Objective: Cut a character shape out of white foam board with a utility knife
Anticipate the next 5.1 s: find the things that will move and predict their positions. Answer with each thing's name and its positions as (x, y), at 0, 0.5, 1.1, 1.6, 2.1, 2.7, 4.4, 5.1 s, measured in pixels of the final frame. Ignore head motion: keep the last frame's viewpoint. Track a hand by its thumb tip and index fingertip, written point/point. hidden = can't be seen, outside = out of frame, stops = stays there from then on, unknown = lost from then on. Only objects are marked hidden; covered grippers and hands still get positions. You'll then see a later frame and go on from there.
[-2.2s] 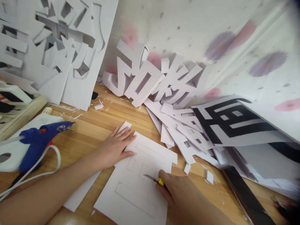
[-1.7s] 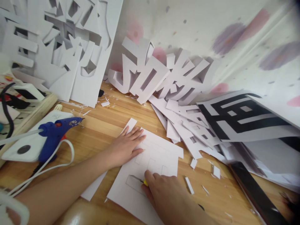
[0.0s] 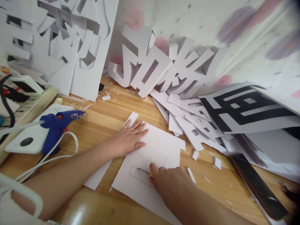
yellow utility knife: (151, 175) (155, 178) (159, 180) (163, 183) (167, 186) (175, 190) (185, 193) (174, 182)
right hand: (157, 176)/(155, 177) (161, 181)/(159, 182) (166, 184)/(163, 184) (172, 187)/(168, 189) (176, 187)/(171, 189) (186, 198)/(178, 194) (187, 193)/(188, 195) (173, 183)/(180, 191)

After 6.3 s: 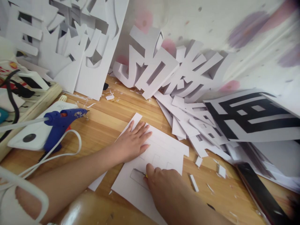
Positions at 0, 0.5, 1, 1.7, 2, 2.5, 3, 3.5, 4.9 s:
yellow utility knife: (147, 177) (147, 176) (158, 183) (185, 202) (187, 201) (152, 178) (149, 176) (152, 178) (185, 175)
right hand: (156, 181)/(152, 185) (152, 178)/(152, 181) (163, 186)/(162, 190) (189, 206)/(188, 206) (191, 205)/(191, 206) (154, 179)/(156, 182) (153, 178)/(153, 182) (157, 180)/(157, 183) (183, 174)/(190, 181)

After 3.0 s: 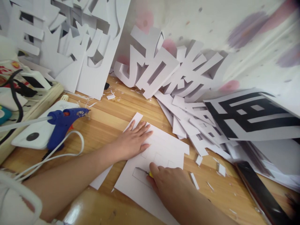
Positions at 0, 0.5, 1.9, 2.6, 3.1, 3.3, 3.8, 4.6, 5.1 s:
yellow utility knife: (151, 174) (153, 176) (186, 173) (165, 152) (164, 153) (165, 153) (164, 152) (166, 153) (168, 155)
white foam board with traced character: (153, 166) hidden (153, 170) (153, 172) (153, 174) stops
right hand: (155, 176)/(155, 180) (158, 178)/(158, 181) (184, 172)/(191, 179) (165, 153)/(169, 155) (164, 153)/(168, 156) (165, 154)/(168, 157) (165, 153)/(169, 157) (169, 154)/(171, 157) (172, 158)/(174, 160)

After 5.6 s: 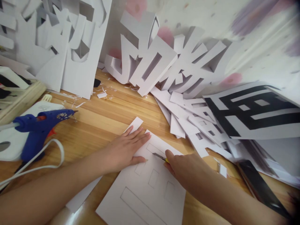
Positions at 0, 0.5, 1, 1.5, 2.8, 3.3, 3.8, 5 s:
yellow utility knife: (167, 161) (170, 162) (173, 165) (177, 168) hidden hidden (194, 180) (159, 154)
right hand: (172, 164)/(173, 164) (174, 164)/(176, 167) (177, 168)/(178, 169) (181, 170)/(182, 172) unknown

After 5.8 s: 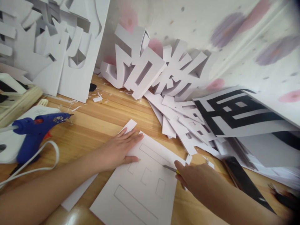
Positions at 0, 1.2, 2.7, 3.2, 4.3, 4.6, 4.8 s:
yellow utility knife: (178, 172) (181, 175) (187, 171) (139, 186) (132, 182) (133, 182) (136, 183)
white foam board with traced character: (142, 183) (142, 183) (140, 176) (139, 166) stops
left hand: (140, 159)/(142, 136) (140, 160)/(142, 136) (136, 151)/(137, 130) (137, 142)/(136, 126) (139, 146)/(138, 128) (139, 149)/(138, 129) (139, 150)/(138, 129)
right hand: (184, 173)/(183, 175) (187, 176)/(185, 178) (186, 172)/(188, 174) (140, 188)/(144, 190) (137, 184)/(137, 184) (138, 186)/(139, 185) (142, 185)/(141, 187)

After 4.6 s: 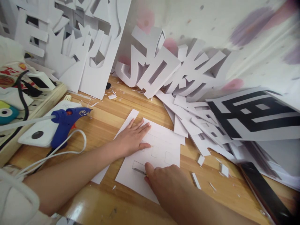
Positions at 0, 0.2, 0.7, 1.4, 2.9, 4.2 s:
yellow utility knife: (147, 175) (150, 177) (152, 178) (156, 180) (176, 191) (191, 187)
right hand: (152, 179)/(153, 178) (155, 179)/(154, 180) (158, 181)/(157, 181) (165, 184)/(160, 183) (189, 199)/(181, 195) (189, 187)/(193, 191)

